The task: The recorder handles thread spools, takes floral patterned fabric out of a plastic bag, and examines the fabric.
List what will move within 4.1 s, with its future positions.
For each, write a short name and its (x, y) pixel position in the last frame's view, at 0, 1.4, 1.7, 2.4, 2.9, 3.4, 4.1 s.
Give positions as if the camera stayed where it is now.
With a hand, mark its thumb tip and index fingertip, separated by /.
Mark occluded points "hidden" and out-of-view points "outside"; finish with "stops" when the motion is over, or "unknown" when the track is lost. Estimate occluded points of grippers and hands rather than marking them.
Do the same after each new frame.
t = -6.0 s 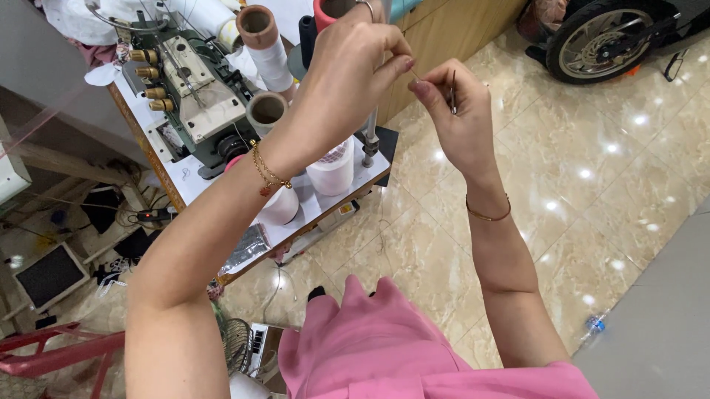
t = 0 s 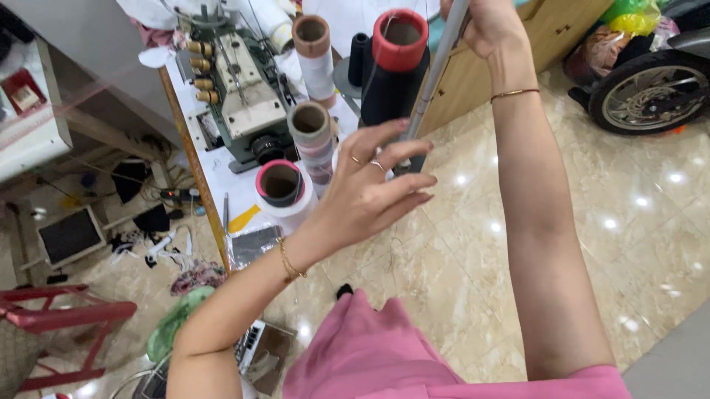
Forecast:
black thread cone with red core: (394, 72) (394, 72) (394, 72) (394, 72) (394, 72) (432, 41) (599, 190)
small metal thread snips: hidden (485, 68) (480, 58) (481, 63) hidden hidden (655, 215)
left hand: (425, 200)/(422, 185) (479, 8)/(478, 2) (498, 8)/(494, 4) (498, 13)/(498, 8) (505, 40)/(506, 27) (528, 41)/(535, 23) (503, 119)/(507, 104)

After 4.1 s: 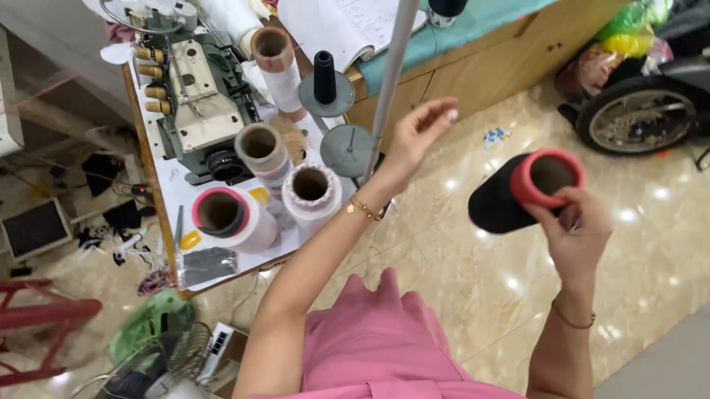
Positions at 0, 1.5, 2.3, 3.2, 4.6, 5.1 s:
black thread cone with red core: (524, 192) (284, 361) outside (149, 255) (140, 288) (140, 288)
small metal thread snips: (572, 219) (327, 357) (187, 385) (214, 264) (248, 248) (195, 292)
left hand: (446, 118)/(453, 104) (296, 345)/(299, 322) (187, 392)/(191, 363) (207, 287)/(197, 285) (249, 283)/(235, 279) (290, 336)/(291, 329)
right hand: (530, 201)/(554, 200) (323, 368)/(317, 354) (176, 390)/(173, 380) (209, 269)/(216, 267) (241, 248)/(245, 249) (180, 287)/(179, 291)

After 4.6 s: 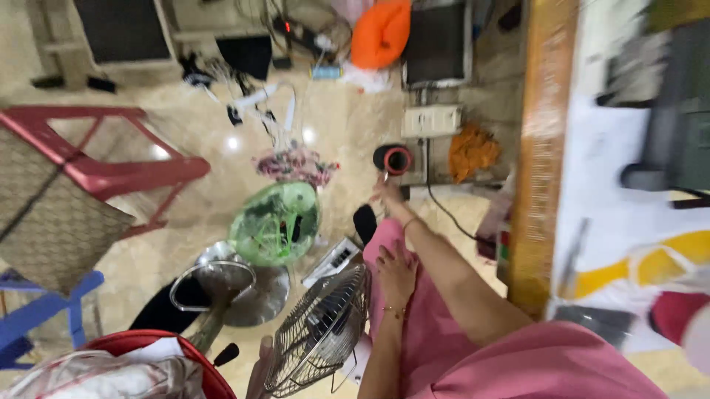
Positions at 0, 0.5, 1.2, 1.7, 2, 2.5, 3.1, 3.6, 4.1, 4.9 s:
small metal thread snips: (385, 181) (365, 247) outside outside outside outside outside outside (623, 34) (599, 57)
left hand: (413, 261)/(394, 242) (398, 313)/(393, 297) (396, 364)/(404, 346) outside outside outside outside outside outside (684, 311)/(669, 298)
right hand: (380, 177)/(378, 176) (354, 234)/(342, 229) outside outside outside outside outside outside outside/(627, 3) (637, 8)/(630, 29)

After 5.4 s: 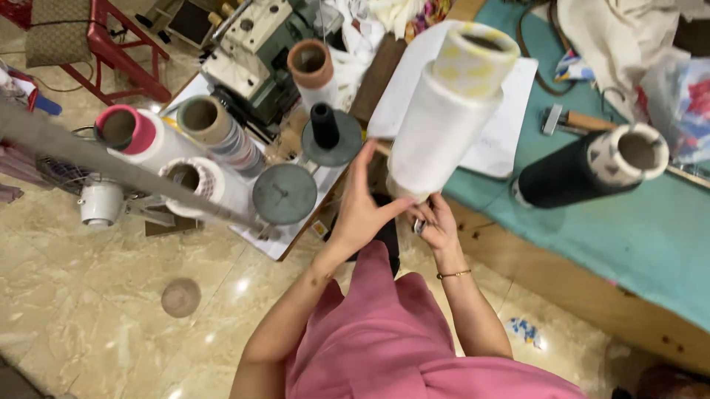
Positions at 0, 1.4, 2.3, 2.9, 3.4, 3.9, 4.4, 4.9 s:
white thread cone with yellow-patterned core: (446, 116) (345, 223) (296, 215) (251, 217) (236, 208) (250, 210) stops
small metal thread snips: (419, 225) (406, 249) (484, 235) (512, 234) (553, 234) (487, 248) (465, 244) (443, 252)
left hand: (404, 198)/(368, 147) (334, 247)/(337, 207) (338, 250)/(251, 240) (298, 236)/(191, 257) (283, 224)/(196, 244) (360, 263)/(326, 258) (415, 251)/(410, 248) (396, 248)/(391, 244)
right hand: (436, 186)/(432, 190) (388, 251)/(387, 233) (449, 234)/(447, 229) (478, 227)/(479, 225) (520, 218)/(523, 223) (465, 238)/(465, 235) (443, 241)/(445, 239) (427, 258)/(435, 234)

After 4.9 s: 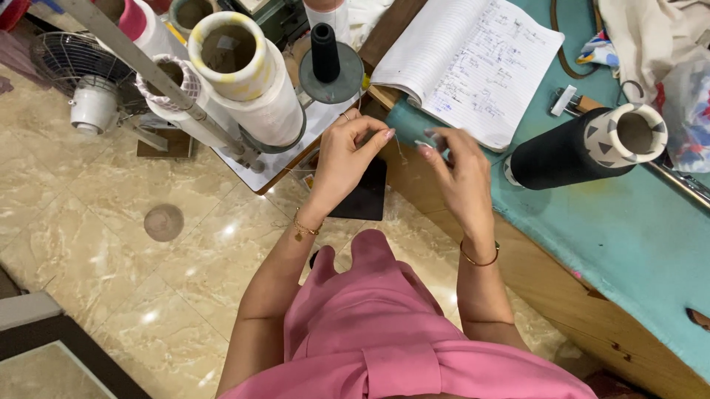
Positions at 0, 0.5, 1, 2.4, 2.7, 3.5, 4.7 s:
small metal thread snips: (437, 147) (444, 103) (456, 26) (417, 44) (493, 18) (427, 23) outside
left hand: (390, 133)/(385, 131) (378, 128)/(372, 123) (347, 129)/(348, 122) (321, 12)/(321, 6) (321, 10)/(319, 4) outside unknown
right hand: (419, 150)/(433, 128) (397, 129)/(408, 135) outside (366, 9)/(371, 6) outside outside outside

